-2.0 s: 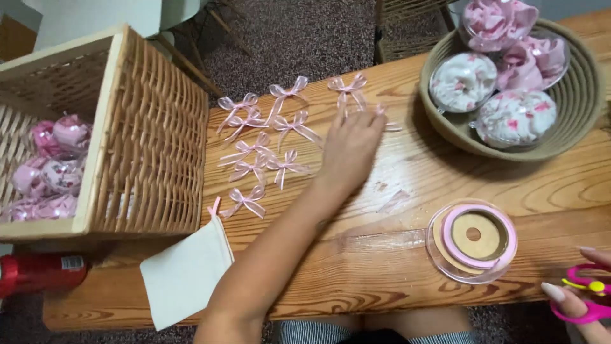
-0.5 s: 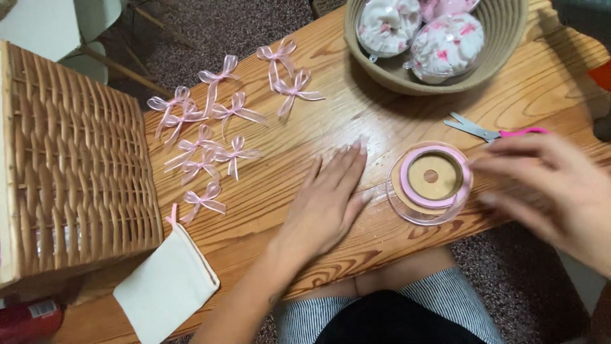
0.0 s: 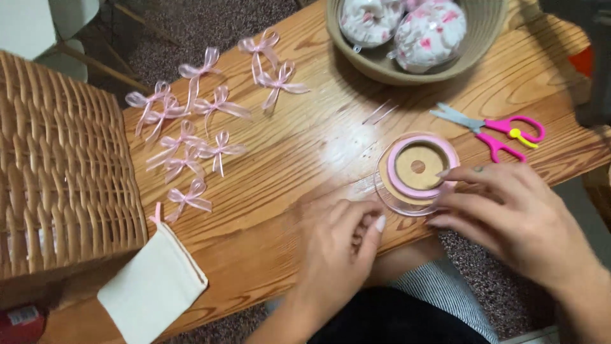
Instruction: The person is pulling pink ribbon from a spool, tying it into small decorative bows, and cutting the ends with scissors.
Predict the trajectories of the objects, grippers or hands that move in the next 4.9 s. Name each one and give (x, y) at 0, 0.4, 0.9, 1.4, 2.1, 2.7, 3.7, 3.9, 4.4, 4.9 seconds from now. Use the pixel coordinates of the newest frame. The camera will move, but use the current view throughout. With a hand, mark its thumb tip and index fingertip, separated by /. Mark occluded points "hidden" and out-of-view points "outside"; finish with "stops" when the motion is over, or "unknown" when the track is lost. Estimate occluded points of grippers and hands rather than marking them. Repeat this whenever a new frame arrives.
pink ribbon spool: (420, 167) (420, 167) (420, 167) (420, 167) (420, 167) (441, 196) (417, 171) stops
pink ribbon length tied into a bow: (387, 199) (373, 225) (344, 231) (341, 206) (360, 196) (193, 200) (329, 232) stops
left hand: (376, 215)/(378, 208) (363, 253)/(369, 230) (358, 256)/(361, 251) (340, 212)/(343, 203) (360, 200)/(360, 190) (197, 210)/(198, 199) (328, 235)/(331, 227) (330, 233)/(327, 225) (340, 249)/(323, 225) (338, 240)/(338, 232)
right hand: (436, 226)/(439, 198) (379, 241)/(374, 234) (355, 227)/(350, 224) (369, 198)/(361, 186) (376, 199)/(391, 167) (452, 198)/(447, 178) (335, 225)/(343, 198) (339, 217)/(354, 188) (337, 220)/(349, 190) (340, 232)/(349, 187)

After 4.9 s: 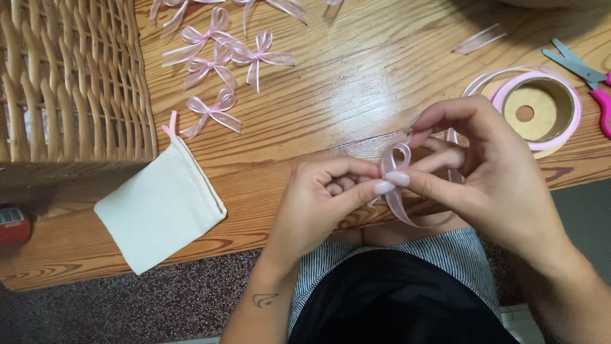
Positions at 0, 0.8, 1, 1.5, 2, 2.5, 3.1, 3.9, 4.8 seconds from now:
pink ribbon length tied into a bow: (393, 178) (399, 182) (398, 183) (368, 175) (418, 208) (357, 165) (396, 159) (405, 154) (409, 152)
left hand: (388, 188)/(387, 180) (390, 186)/(389, 183) (402, 206)/(394, 190) (368, 172)/(362, 176) (407, 219)/(396, 211) (361, 170)/(357, 182) (395, 164)/(401, 160) (403, 166)/(409, 149) (398, 162)/(401, 154)
right hand: (398, 178)/(423, 126) (400, 179)/(422, 130) (400, 175)/(424, 131) (389, 239)/(392, 196) (425, 193)/(424, 173) (449, 202)/(442, 189) (443, 176)/(426, 178) (427, 165)/(426, 149) (419, 156)/(423, 147)

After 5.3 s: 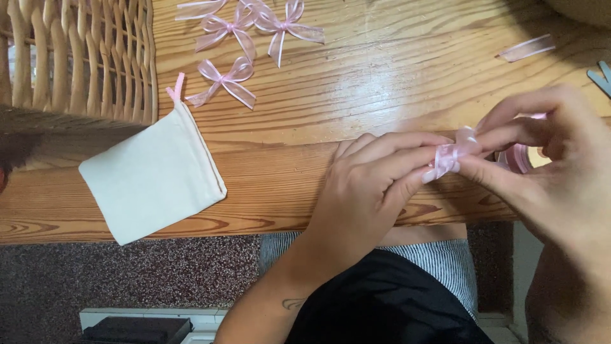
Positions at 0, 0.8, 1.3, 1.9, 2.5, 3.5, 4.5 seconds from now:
pink ribbon length tied into a bow: (452, 156) (449, 173) (441, 163) (460, 155) (458, 155) (448, 160) (436, 143)
left hand: (430, 170)/(449, 152) (431, 171)/(441, 173) (406, 152)/(423, 157) (418, 170)/(430, 159) (431, 169)/(460, 143) (437, 173)/(450, 137) (423, 148)/(432, 137)
right hand: (449, 157)/(497, 126) (444, 168)/(460, 159) (444, 161)/(460, 154) (459, 150)/(484, 140) (450, 154)/(474, 144) (450, 161)/(463, 152) (450, 162)/(499, 127)

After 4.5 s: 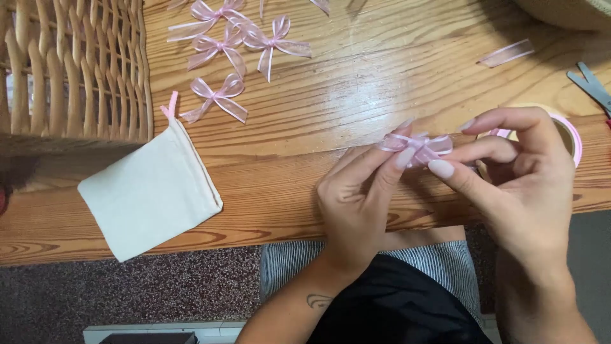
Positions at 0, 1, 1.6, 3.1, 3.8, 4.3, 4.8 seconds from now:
pink ribbon length tied into a bow: (417, 148) (423, 139) (431, 147) (420, 154) (428, 154) (428, 156) (416, 157)
left hand: (403, 153)/(411, 143) (415, 154)/(411, 142) (403, 166)/(415, 148) (396, 175)/(406, 129) (408, 179)/(411, 133) (416, 176)/(428, 137) (418, 173)/(420, 135)
right hand: (433, 166)/(477, 130) (427, 173)/(434, 113) (443, 144)/(447, 127) (430, 171)/(437, 124) (438, 163)/(442, 126) (435, 162)/(448, 145) (418, 165)/(435, 134)

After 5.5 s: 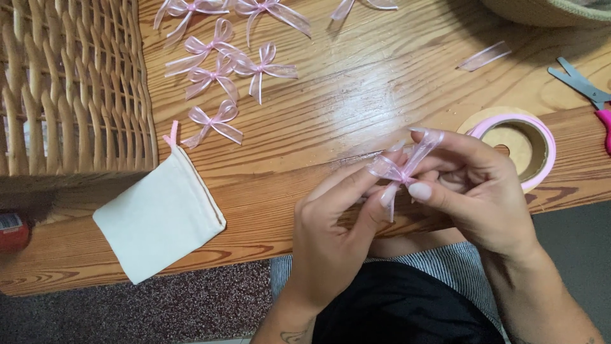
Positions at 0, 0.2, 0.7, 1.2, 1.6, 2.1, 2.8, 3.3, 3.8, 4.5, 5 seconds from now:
pink-handled scissors: (590, 97) (590, 97) (590, 97) (590, 97) (590, 97) (590, 97) (590, 97) (590, 97) (590, 97) outside (587, 188)
pink ribbon length tied into a bow: (403, 176) (399, 170) (402, 169) (397, 168) (386, 171) (391, 175) (369, 155) (348, 171) (369, 182) (366, 192) (352, 189)
left hand: (391, 188)/(401, 155) (381, 186)/(389, 155) (391, 195)/(391, 155) (389, 194)/(385, 144) (369, 191)/(374, 150) (371, 214)/(381, 165) (344, 190)/(356, 143) (331, 203)/(341, 176) (368, 164)/(375, 161) (395, 174)/(413, 172) (368, 162)/(405, 171)
right hand: (413, 192)/(417, 136) (407, 185)/(414, 129) (415, 183)/(417, 132) (407, 183)/(418, 124) (409, 194)/(408, 126) (418, 180)/(417, 140) (398, 164)/(412, 138) (368, 169)/(369, 163) (409, 166)/(421, 152) outside unknown

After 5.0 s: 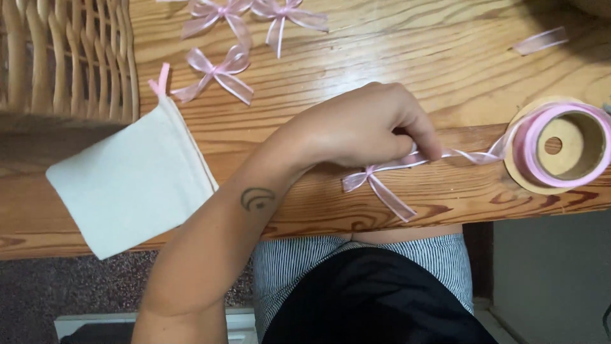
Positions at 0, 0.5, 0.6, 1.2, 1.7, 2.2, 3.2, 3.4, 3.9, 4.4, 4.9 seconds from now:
pink-handled scissors: outside (581, 284) (513, 281) (471, 244) (469, 242) (487, 255) (543, 249) (534, 248) outside outside outside
pink ribbon length tied into a bow: (372, 176) (376, 183) (375, 188) (380, 208) (378, 209) (378, 190) (359, 106) (308, 80) (280, 74) stops
left hand: (397, 148)/(436, 163) (409, 169)/(444, 171) (409, 173)/(445, 177) (426, 206)/(456, 206) (425, 212)/(459, 209) (393, 170)/(423, 184) (363, 108)/(363, 33) (324, 88)/(325, 23) (461, 127)/(452, 94) (533, 200)/(527, 197) (501, 104)/(496, 89)

